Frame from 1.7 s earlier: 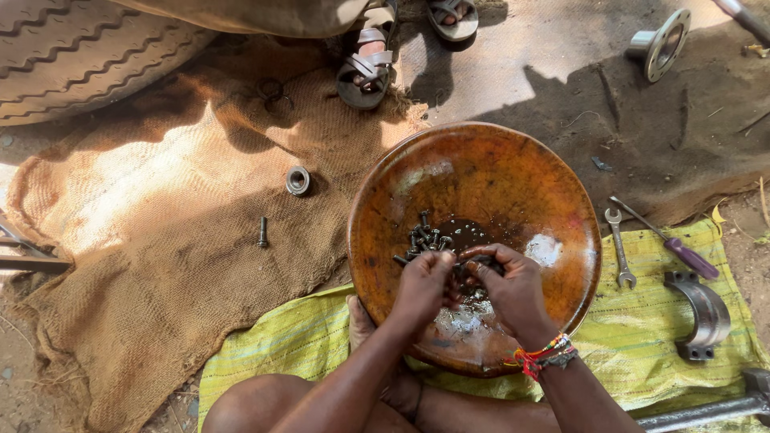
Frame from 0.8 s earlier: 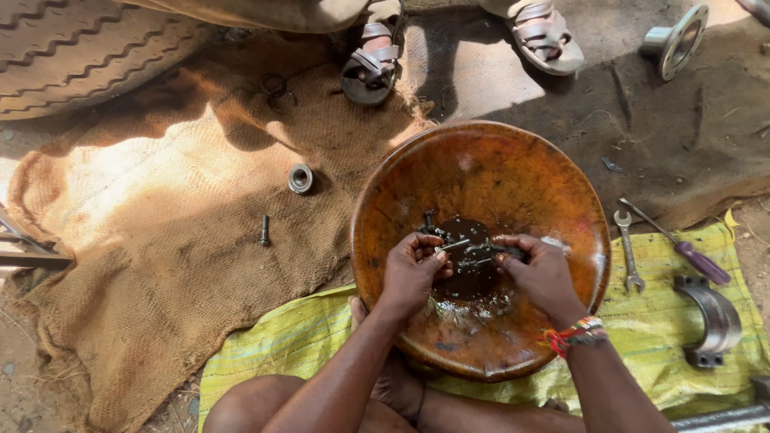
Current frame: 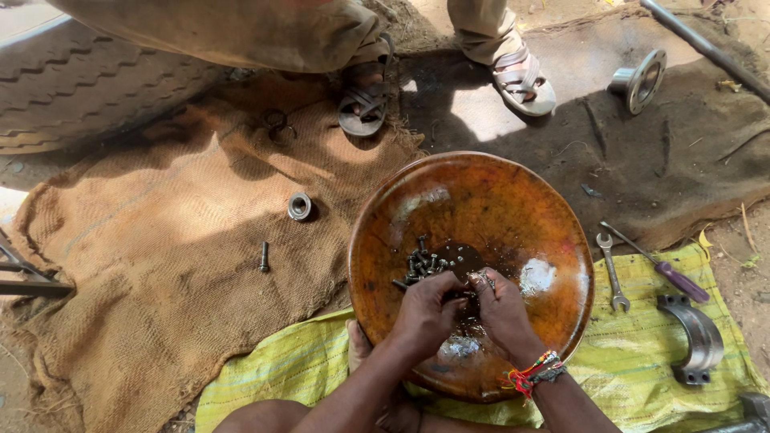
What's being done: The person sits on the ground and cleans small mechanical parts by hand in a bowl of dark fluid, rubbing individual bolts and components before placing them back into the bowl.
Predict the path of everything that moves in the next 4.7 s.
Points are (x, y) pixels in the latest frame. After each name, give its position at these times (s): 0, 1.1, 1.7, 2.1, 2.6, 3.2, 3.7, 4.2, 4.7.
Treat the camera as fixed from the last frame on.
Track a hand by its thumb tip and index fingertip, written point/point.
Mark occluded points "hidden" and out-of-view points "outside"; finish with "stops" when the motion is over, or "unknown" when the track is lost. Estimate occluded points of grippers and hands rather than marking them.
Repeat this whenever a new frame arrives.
left hand: (461, 296)/(461, 297) (440, 289)/(434, 282) (452, 295)/(448, 295) (445, 281)/(441, 313) (446, 280)/(446, 290) (433, 274)/(437, 275) (441, 288)/(436, 282) (446, 299)/(448, 302) (445, 284)/(443, 307)
right hand: (474, 277)/(466, 287) (482, 277)/(471, 270) (458, 312)/(457, 301) (477, 307)/(452, 300) (469, 301)/(465, 291) (458, 306)/(460, 292) (483, 291)/(475, 279) (473, 284)/(474, 283) (466, 288)/(469, 285)

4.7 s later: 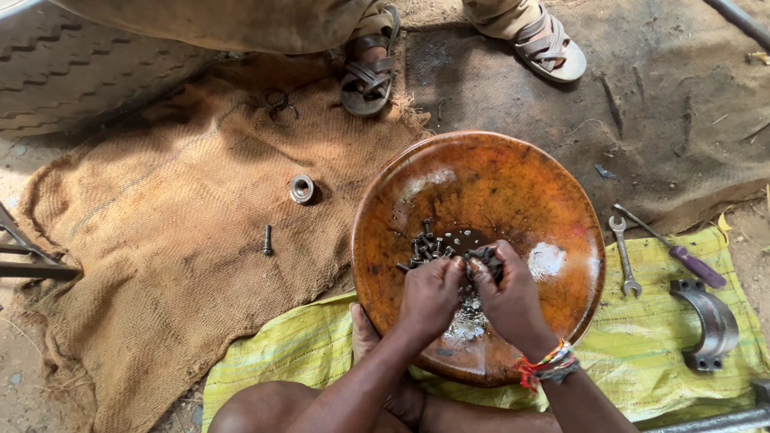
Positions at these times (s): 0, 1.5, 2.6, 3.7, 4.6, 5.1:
small dark cleaning rag: (484, 261) (472, 269) (482, 279) stops
left hand: (455, 264)/(453, 287) (440, 250)/(450, 265) (454, 267)/(456, 290) (452, 271)/(449, 289) (446, 271)/(448, 294) (448, 276)/(449, 283)
right hand: (478, 268)/(480, 265) (479, 280)/(474, 262) (467, 289)/(470, 283) (481, 283)/(476, 291) (481, 286)/(479, 275) (477, 284)/(476, 277)

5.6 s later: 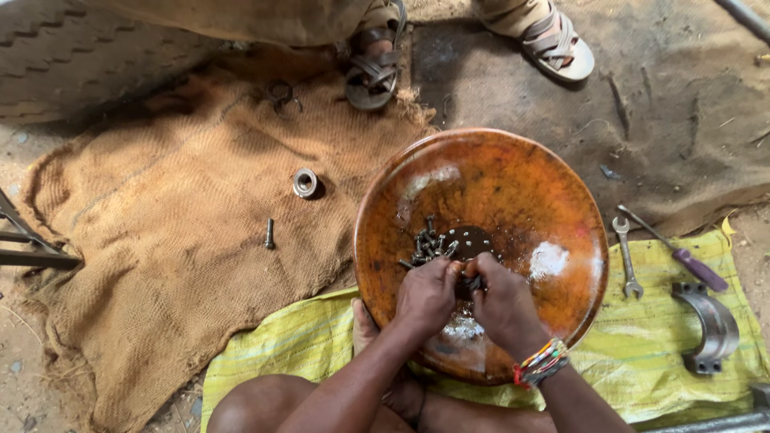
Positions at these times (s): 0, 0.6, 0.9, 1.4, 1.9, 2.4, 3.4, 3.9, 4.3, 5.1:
small dark cleaning rag: (474, 283) (483, 260) (512, 259) (485, 263) (463, 260) (468, 264) (499, 257) (496, 258) (482, 257) (492, 251)
steel bolt: hidden (461, 258) (451, 242) (450, 252) (442, 246) (451, 251) (471, 261) (470, 268) (444, 238) (460, 256)
left hand: (450, 264)/(448, 285) (459, 259)/(457, 267) (436, 240)/(435, 248) (441, 241)/(441, 245) (450, 266)/(444, 257) (452, 284)/(452, 273) (466, 267)/(465, 262) (463, 270)/(464, 274) (435, 249)/(438, 254) (448, 270)/(448, 257)
right hand: (478, 283)/(475, 276) (485, 268)/(486, 257) (514, 266)/(512, 259) (483, 275)/(484, 249) (469, 283)/(467, 256) (472, 283)/(463, 258) (484, 263)/(486, 254) (486, 265)/(486, 253) (495, 266)/(492, 240) (497, 260)/(490, 242)

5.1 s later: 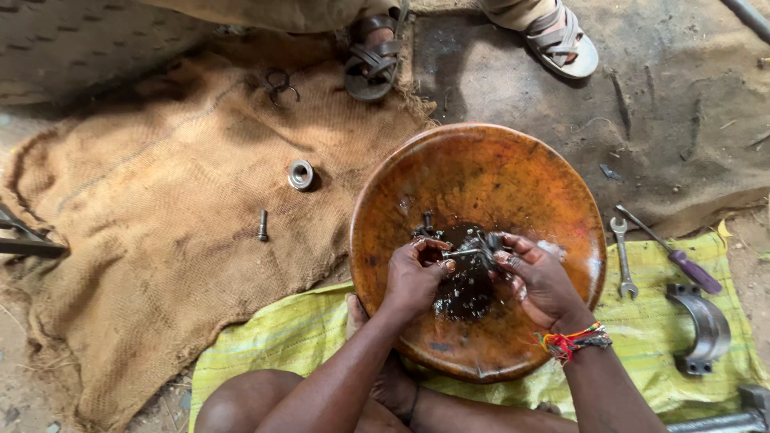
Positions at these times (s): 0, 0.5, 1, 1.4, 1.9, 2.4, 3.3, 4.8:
small dark cleaning rag: (492, 249) (487, 263) (483, 279) (488, 248) (486, 251) (478, 261) (465, 271) (474, 262)
steel bolt: (460, 253) (464, 266) (470, 268) (460, 259) (464, 267) (451, 257) (451, 253) (455, 270)
left hand: (447, 266)/(448, 253) (454, 262)/(457, 285) (463, 273)/(469, 266) (453, 269)/(459, 259) (454, 278)/(461, 269) (445, 269)/(450, 254) (441, 263)/(446, 257) (452, 272)/(461, 261)
right hand: (497, 257)/(490, 240) (476, 271)/(477, 262) (484, 258)/(480, 262) (495, 249)/(485, 240) (479, 259)/(478, 250) (481, 269)/(476, 259) (481, 275)/(469, 259) (472, 279)/(465, 256)

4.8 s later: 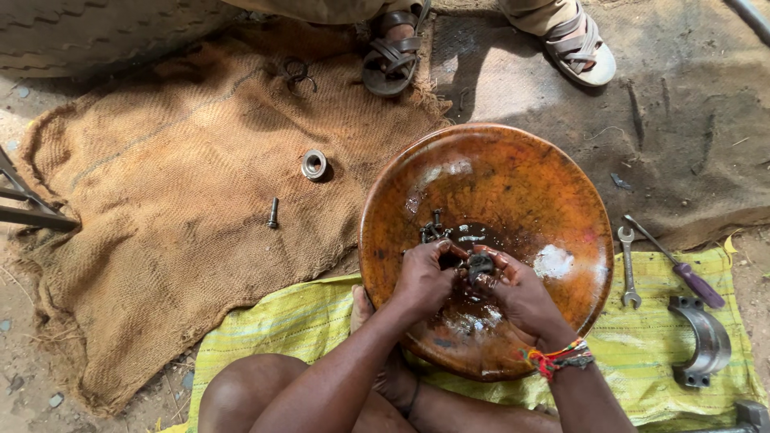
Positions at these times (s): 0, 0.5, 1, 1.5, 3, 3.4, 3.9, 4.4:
small dark cleaning rag: (480, 263) (470, 274) (478, 275) (478, 278) (527, 264) (514, 282) (482, 271) (483, 275)
steel bolt: (462, 269) hidden hidden hidden hidden (275, 200) (274, 207) (274, 207)
left hand: (457, 272)/(467, 262) (460, 255)/(446, 276) (458, 266)/(454, 274) (452, 266)/(455, 279) (372, 215)/(370, 212) (279, 208)/(272, 207) (417, 254)/(421, 254) (422, 268)/(429, 262)
right hand: (477, 280)/(471, 256) (468, 274)/(469, 282) (477, 273)/(475, 276) (483, 273)/(477, 272) (513, 278)/(511, 263) (503, 288)/(505, 272) (484, 279)/(483, 263) (493, 285)/(484, 272)

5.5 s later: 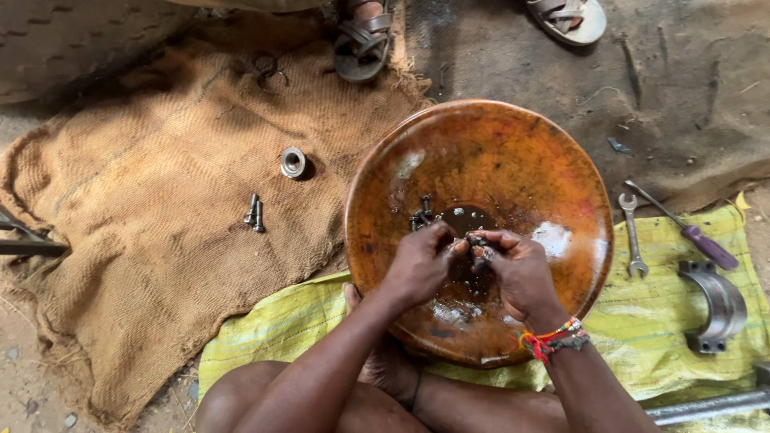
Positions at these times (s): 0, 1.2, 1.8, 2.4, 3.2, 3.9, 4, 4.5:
steel bolt: (462, 242) (459, 240) (455, 246) (453, 243) (472, 254) (463, 261) (462, 258) (457, 240)
left hand: (451, 246)/(455, 233) (446, 249)/(449, 241) (456, 252)/(460, 246) (447, 245)/(451, 250) (465, 253)/(468, 255) (453, 253)/(459, 274) (456, 247)/(463, 270) (436, 239)/(445, 241)

